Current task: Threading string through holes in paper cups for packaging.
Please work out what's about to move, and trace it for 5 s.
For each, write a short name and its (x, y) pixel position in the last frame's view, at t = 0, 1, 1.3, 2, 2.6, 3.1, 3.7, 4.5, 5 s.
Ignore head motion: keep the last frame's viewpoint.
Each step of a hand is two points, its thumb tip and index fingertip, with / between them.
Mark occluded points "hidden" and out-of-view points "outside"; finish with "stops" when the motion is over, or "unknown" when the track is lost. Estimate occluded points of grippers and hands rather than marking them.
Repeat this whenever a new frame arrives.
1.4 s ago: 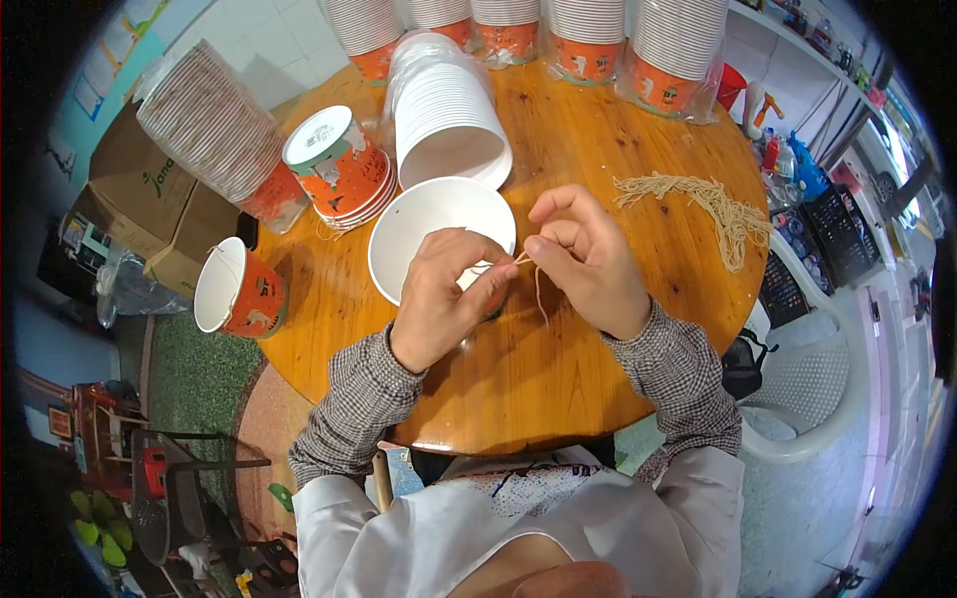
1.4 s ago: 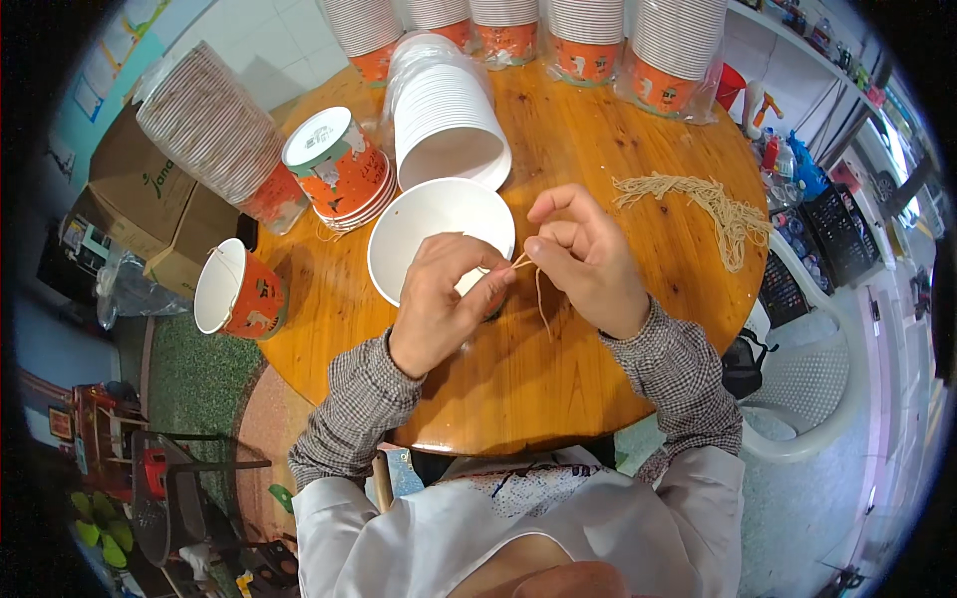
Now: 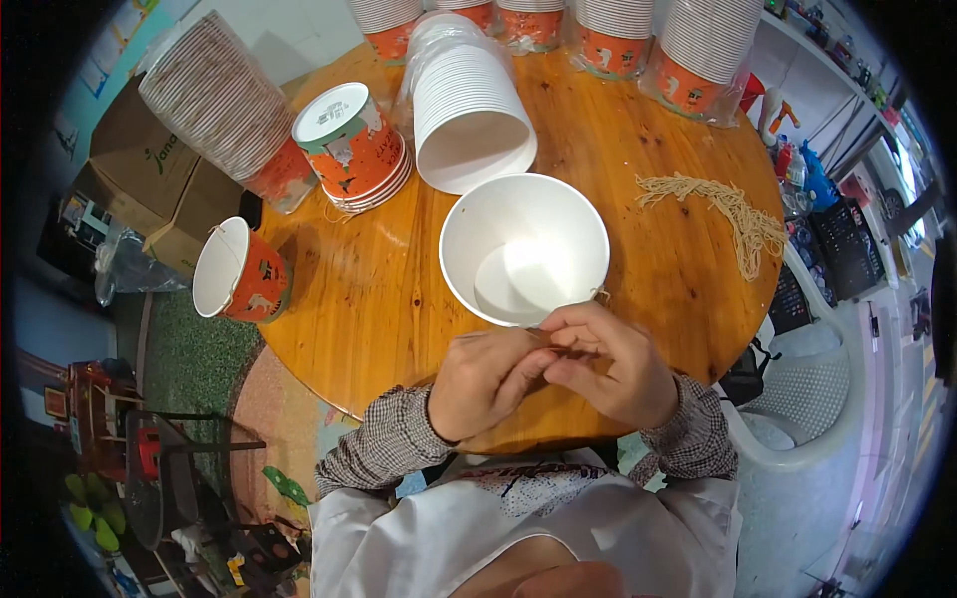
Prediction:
orange paper bucket with white inside: (523, 251) (530, 214) (507, 211) (512, 215) (534, 226) (529, 228) (515, 234) (543, 236) (551, 238)
piece of tan twine: (576, 341) (604, 252) (585, 199) (581, 195) (579, 226) (534, 251) (559, 243) (533, 251) (546, 253)
left hand: (551, 361)/(544, 351) (534, 299)/(535, 270) (513, 282)/(523, 241) (530, 288)/(539, 264) (536, 301)/(540, 290) (514, 256)/(512, 256) (519, 277)/(517, 277) (536, 282)/(538, 285) (543, 289)/(544, 281)
right hand: (556, 366)/(552, 329) (600, 298)/(604, 292) (654, 258)/(653, 256) (567, 289)/(574, 279) (591, 226)/(599, 214) (535, 274)/(541, 258) (543, 256)/(551, 232) (564, 289)/(562, 274) (570, 297)/(578, 287)

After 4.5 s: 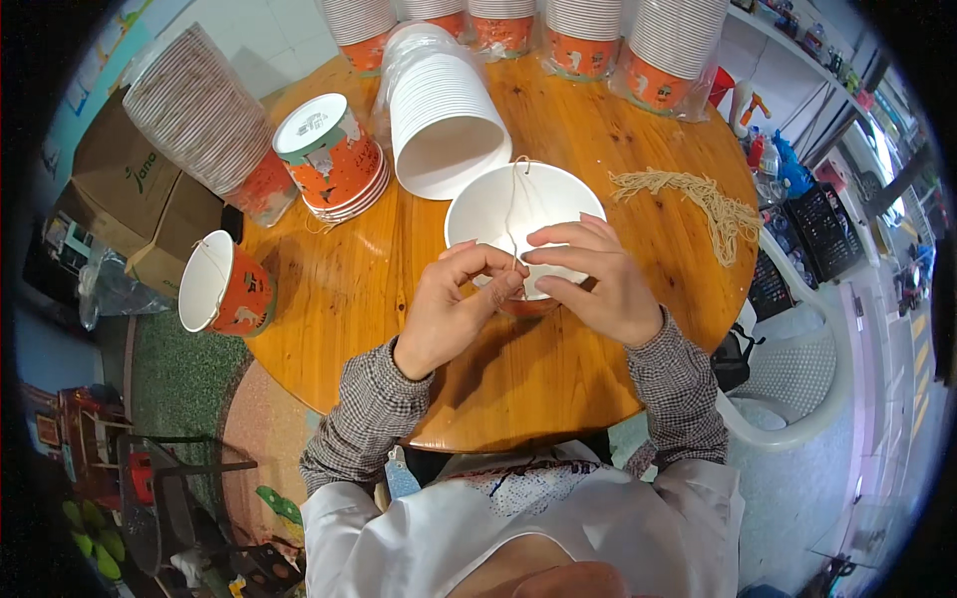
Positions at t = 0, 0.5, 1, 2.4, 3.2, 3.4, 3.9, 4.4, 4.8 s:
orange paper bucket with white inside: (523, 232) (532, 233) (530, 231) (540, 247) (537, 248) stops
piece of tan twine: (514, 247) (527, 248) (525, 244) (548, 257) (551, 259) (556, 257) (542, 263) (552, 265) (556, 265)
left hand: (519, 277)/(521, 279) (526, 283)/(526, 275) (511, 274)/(515, 259) (524, 290)/(517, 277) (520, 290)/(517, 280) (524, 296)/(521, 288) (520, 289)/(527, 299) (534, 306)/(536, 301) (533, 318)/(529, 307)
right hand: (547, 282)/(544, 268) (553, 290)/(560, 279) (564, 304)/(552, 287) (547, 291)/(550, 277) (541, 298)/(549, 292) (546, 293)/(552, 288) (540, 300)/(541, 287) (552, 292)/(552, 285) (562, 274)/(565, 268)

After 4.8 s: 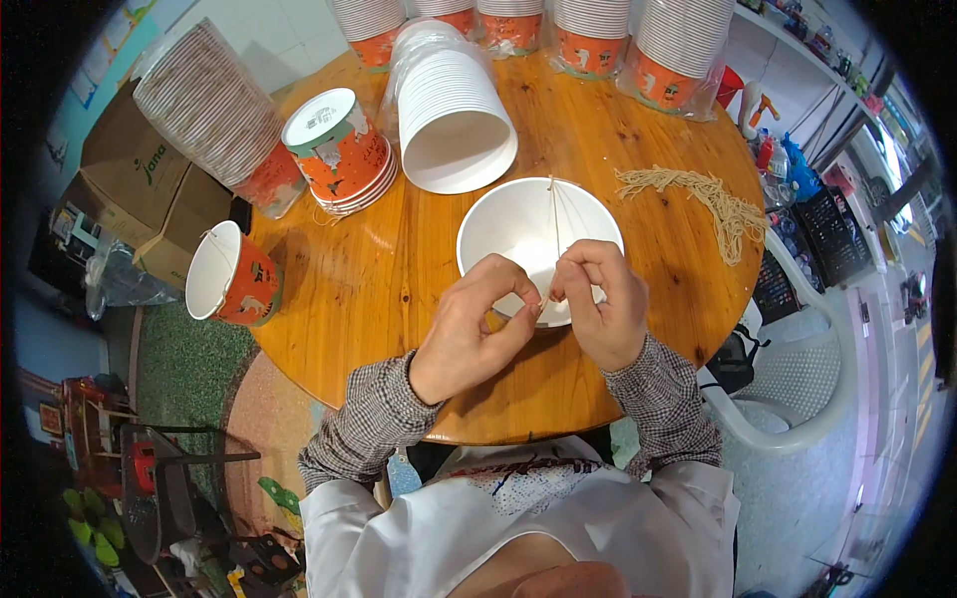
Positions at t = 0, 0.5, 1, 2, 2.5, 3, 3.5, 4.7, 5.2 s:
orange paper bucket with white inside: (538, 247) (528, 242) (532, 242) (535, 253) (551, 262) (467, 233) (320, 103) (340, 133) (340, 133)
piece of tan twine: (556, 257) (540, 257) (544, 249) (623, 252) (624, 245) (485, 160) hidden hidden hidden
left hand: (533, 309)/(529, 299) (515, 300)/(513, 289) (516, 294)/(515, 290) (544, 328)/(536, 329) (522, 340)/(522, 327) (437, 312)/(447, 286) (279, 163)/(286, 160) (357, 194)/(338, 171) (495, 233)/(501, 221)
right hand: (562, 267)/(566, 261) (565, 245)/(569, 244) (552, 246)/(556, 242) (651, 182)/(649, 179) (654, 212)/(651, 205) (550, 336)/(542, 301) (568, 304)/(564, 278) (645, 194)/(645, 187) (650, 181)/(648, 184)

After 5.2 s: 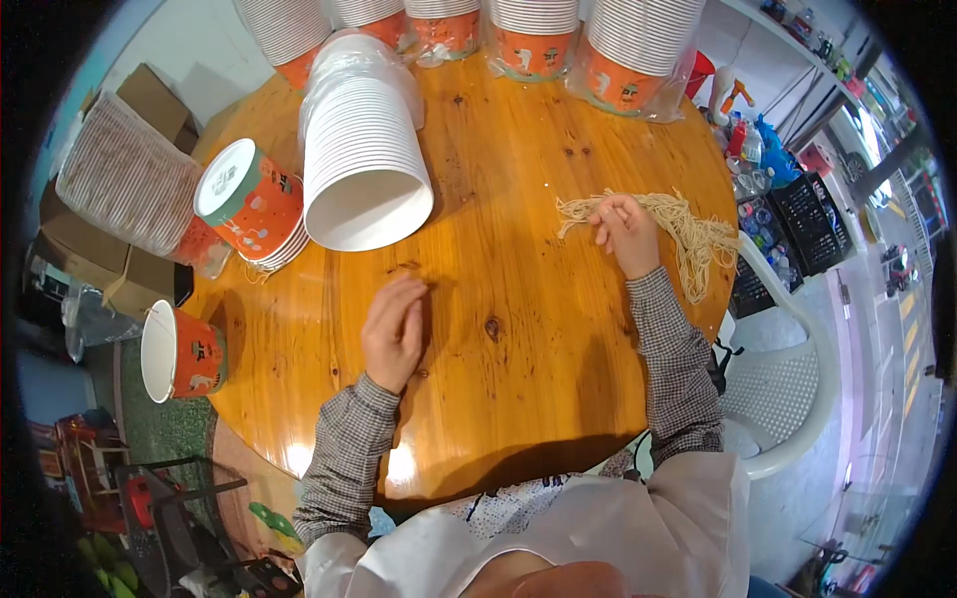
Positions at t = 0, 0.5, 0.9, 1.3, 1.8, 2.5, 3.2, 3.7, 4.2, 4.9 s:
piece of tan twine: hidden (513, 261) (510, 262) (525, 244) (537, 255) (541, 252) (543, 256) (557, 250) (535, 225) (523, 276)
bundle of tan twine: (673, 223) (644, 253) (634, 249) (660, 240) (647, 249) stops
orange paper bucket with white inside: (368, 206) (368, 206) (368, 206) (368, 206) (368, 206) (368, 206) (368, 206) (376, 204) (373, 227) (356, 275)
left hand: (417, 301)/(423, 286) (484, 263)/(495, 279) (492, 263)/(494, 277) (461, 274)/(464, 289) (446, 269)/(454, 290) (457, 280)/(453, 280) (342, 234)/(322, 233) (328, 225)/(320, 232) (333, 261)/(324, 264) (425, 330)/(399, 293)
right hand: (602, 210)/(601, 212) (527, 255)/(532, 256) (530, 253)/(534, 252) (586, 208)/(580, 196) (472, 282)/(477, 282) (477, 283)/(482, 277) (479, 279)/(488, 278) (487, 257)/(489, 259) (463, 200)/(460, 203) (444, 301)/(441, 300)

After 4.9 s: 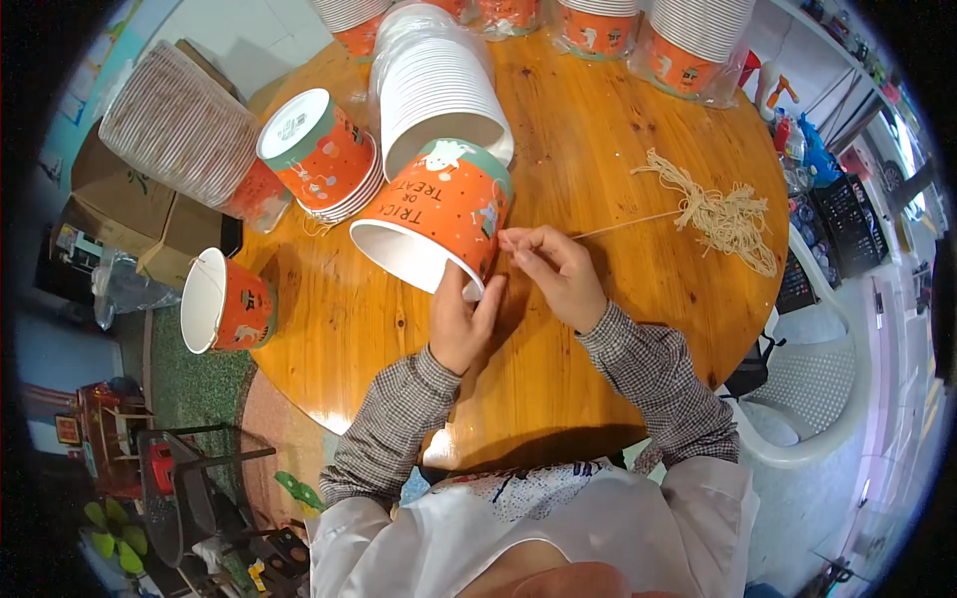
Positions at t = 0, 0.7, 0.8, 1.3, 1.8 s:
piece of tan twine: (601, 230) (587, 251) stops
orange paper bucket with white inside: (437, 217) (455, 209) (454, 208) (465, 206) (454, 211)
left hand: (500, 281)/(476, 242) (478, 295)/(483, 253) (478, 296)/(484, 257) (485, 288)/(493, 273) (492, 282)/(493, 272)
right hand: (522, 251)/(518, 250) (504, 298)/(510, 294) (503, 297)/(510, 293) (507, 279)/(512, 275) (507, 284)/(512, 278)

